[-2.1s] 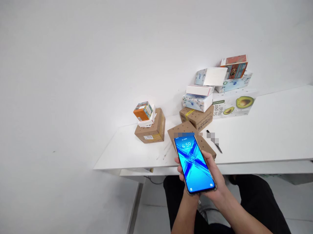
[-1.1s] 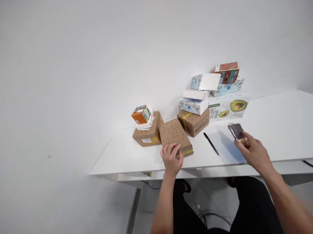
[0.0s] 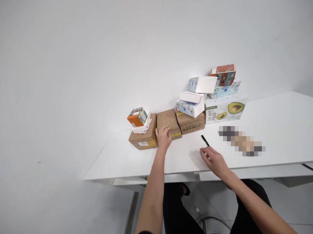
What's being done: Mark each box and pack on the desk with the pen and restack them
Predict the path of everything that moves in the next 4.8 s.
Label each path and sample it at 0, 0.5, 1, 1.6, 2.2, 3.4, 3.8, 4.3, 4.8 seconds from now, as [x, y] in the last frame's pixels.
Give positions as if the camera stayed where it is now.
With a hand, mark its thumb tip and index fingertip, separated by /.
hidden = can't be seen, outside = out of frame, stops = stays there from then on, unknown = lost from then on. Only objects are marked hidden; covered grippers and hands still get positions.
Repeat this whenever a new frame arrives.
small orange printed box: [137, 117] [138, 117] [154, 135] [188, 159] [187, 158] [188, 160] [189, 159] [196, 159] [192, 156]
left hand: [169, 134]/[171, 129] [144, 122]/[126, 117] [157, 146]/[143, 140] [194, 173]/[185, 163] [195, 171]/[185, 164] [195, 173]/[190, 170] [196, 175]/[191, 172] [192, 170]/[185, 158] [192, 167]/[187, 159]
right hand: [202, 152]/[199, 151] [194, 158]/[191, 159] [196, 156]/[194, 157] [199, 152]/[196, 153] [199, 153]/[193, 148] [199, 162]/[194, 151] [192, 167]/[194, 149] [206, 150]/[196, 151] [201, 154]/[198, 146]

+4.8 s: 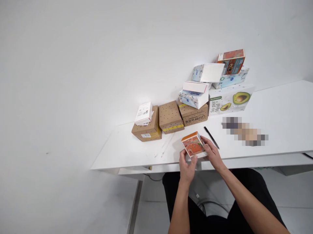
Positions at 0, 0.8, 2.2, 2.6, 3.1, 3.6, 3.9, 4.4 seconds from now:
black pen: [211, 137] [211, 137] [206, 128] [200, 130] [196, 131] [197, 131] [212, 128] [204, 134]
small orange printed box: [194, 146] [186, 145] [192, 142] [190, 141] [189, 141] [189, 141] [192, 142] [192, 141]
left hand: [195, 156]/[189, 149] [190, 155]/[179, 150] [195, 154]/[191, 147] stops
right hand: [204, 144]/[200, 137] [204, 141]/[200, 145] [196, 132]/[195, 133] [192, 135]/[191, 137] [190, 137]/[190, 139] [190, 136]/[190, 138] [207, 128]/[205, 133] [208, 137]/[211, 137]

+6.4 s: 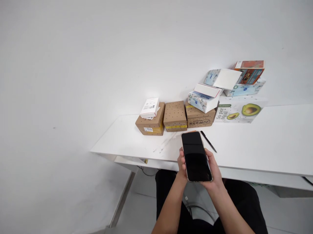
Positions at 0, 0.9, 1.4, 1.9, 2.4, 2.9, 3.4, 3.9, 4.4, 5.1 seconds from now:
smartphone: [196, 156] [200, 155] [243, 143] [248, 144] [254, 149] stops
black pen: [208, 142] [208, 142] [208, 142] [208, 142] [208, 142] [208, 142] [208, 142] [209, 139] [217, 135] [221, 135]
small orange printed box: hidden hidden [194, 143] [193, 141] [182, 141] [172, 103] stops
flat white box: [150, 107] [150, 107] [150, 107] [150, 107] [150, 107] [150, 107] [151, 107] [186, 149] [198, 149] [200, 147]
right hand: [202, 149]/[186, 147] [204, 148]/[189, 145] [238, 146]/[244, 139] [236, 145]/[243, 140] [221, 142]/[219, 142] [221, 143]/[219, 144] [221, 142]/[219, 144] [210, 142]/[212, 144] [219, 140]/[218, 142] [220, 140]/[220, 142]

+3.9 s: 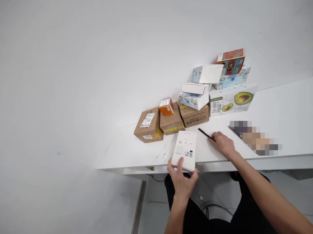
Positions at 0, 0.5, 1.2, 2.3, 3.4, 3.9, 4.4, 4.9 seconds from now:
black pen: [207, 135] [214, 130] [218, 130] [219, 130] [229, 132] [230, 139] [214, 137] [209, 140]
flat white box: [185, 151] [198, 148] [199, 146] [202, 149] [202, 149] [202, 151] [205, 154] [204, 154]
left hand: [192, 170]/[182, 160] [202, 167]/[198, 154] [203, 165]/[201, 156] [206, 170]/[206, 163] [206, 169]/[205, 162] [207, 170]/[206, 163] [211, 175]/[210, 167] [211, 175]/[210, 167]
right hand: [209, 138]/[212, 139] [217, 135]/[217, 137] [218, 134]/[219, 137] [218, 134]/[219, 136] [222, 133]/[225, 136] [220, 134]/[221, 134] [203, 129]/[199, 134] [197, 134]/[198, 139]

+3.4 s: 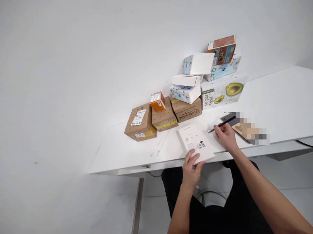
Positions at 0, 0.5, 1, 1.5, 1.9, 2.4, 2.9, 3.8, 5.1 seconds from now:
smartphone: [246, 129] [246, 129] [246, 129] [246, 129] [246, 129] [246, 129] [246, 129] [246, 129] [237, 125]
black pen: [222, 124] [223, 131] [207, 130] [202, 133] [204, 132] [221, 132] [215, 131] [206, 133] [214, 132]
flat white box: [196, 144] [196, 145] [199, 148] [199, 148] [198, 148] [194, 147] [204, 147] [203, 146] [194, 144]
left hand: [201, 162]/[199, 156] [201, 163]/[200, 157] [206, 168]/[204, 160] [206, 168]/[204, 160] [204, 167]/[204, 161] [198, 171]/[202, 161] [217, 167]/[221, 158] [220, 165]/[214, 155] [211, 160]/[205, 153]
right hand: [215, 126]/[218, 128] [213, 127]/[214, 127] [197, 123]/[192, 129] [190, 129]/[191, 133] [192, 127]/[193, 132] [213, 120]/[207, 124] [202, 122]/[200, 128] [197, 129]/[200, 138] [229, 127]/[237, 120]

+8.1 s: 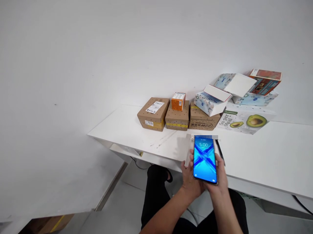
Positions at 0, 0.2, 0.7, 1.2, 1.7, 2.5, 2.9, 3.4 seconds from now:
smartphone: [205, 159] [238, 156] [244, 156] [246, 161] stops
flat white box: [191, 151] [197, 153] [197, 153] [196, 150] [195, 149] [186, 98] [177, 95] [178, 96]
cardboard box with shipping label: [154, 114] [154, 114] [154, 114] [154, 114] [152, 112] [141, 133] [139, 135] [157, 139]
left hand: [208, 175]/[205, 162] [209, 175]/[207, 163] [209, 175]/[207, 163] [179, 146]/[177, 137] [160, 118]/[154, 110] [145, 147]/[141, 134] [147, 151]/[141, 138] [137, 154]/[141, 146]
right hand: [213, 153]/[198, 148] [236, 152]/[236, 145] [236, 155]/[243, 151] [195, 173]/[196, 159] [196, 168]/[191, 158] [192, 120]/[190, 108] [181, 109]/[179, 97] [182, 147]/[181, 139]

